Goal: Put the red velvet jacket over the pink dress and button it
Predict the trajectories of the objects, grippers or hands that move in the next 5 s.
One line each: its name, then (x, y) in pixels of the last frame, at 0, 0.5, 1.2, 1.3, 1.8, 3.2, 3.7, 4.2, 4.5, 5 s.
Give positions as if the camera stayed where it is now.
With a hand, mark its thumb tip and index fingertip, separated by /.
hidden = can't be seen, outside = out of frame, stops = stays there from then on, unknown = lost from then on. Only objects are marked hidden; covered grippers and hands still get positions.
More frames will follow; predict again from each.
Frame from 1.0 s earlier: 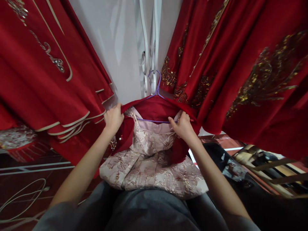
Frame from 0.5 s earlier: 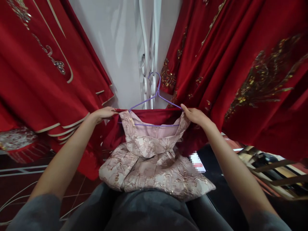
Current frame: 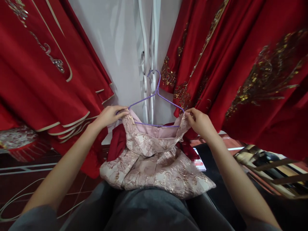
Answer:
red velvet jacket: (118, 140) (118, 140) (118, 140) (118, 140) (118, 140) (118, 140) (118, 140) (118, 140) (117, 143) (146, 116)
pink brocade dress: (155, 159) (154, 158) (157, 165) (158, 165) (157, 164) (154, 157) (153, 157) (154, 159) stops
left hand: (128, 114)/(129, 108) (115, 119)/(114, 123) (163, 131)/(164, 132) (163, 134)/(164, 135) (164, 142)/(163, 142) (109, 118)/(110, 118) (117, 109)/(118, 109) (124, 102)/(126, 104) (122, 129)/(122, 124) (129, 97)/(130, 99)
right hand: (186, 114)/(185, 114) (196, 118)/(194, 119) (176, 132)/(175, 135) (177, 132)/(175, 133) (207, 122)/(205, 124) (181, 108)/(180, 108) (180, 109)/(180, 108) (180, 108)/(180, 108) (180, 109)/(179, 108) (182, 105)/(181, 112)

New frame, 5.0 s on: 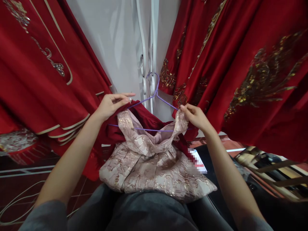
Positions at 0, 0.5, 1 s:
left hand: (129, 100)/(130, 102) (132, 115)/(133, 114) (126, 110)/(127, 110)
right hand: (181, 107)/(180, 114) (167, 100)/(163, 110) (169, 108)/(173, 104)

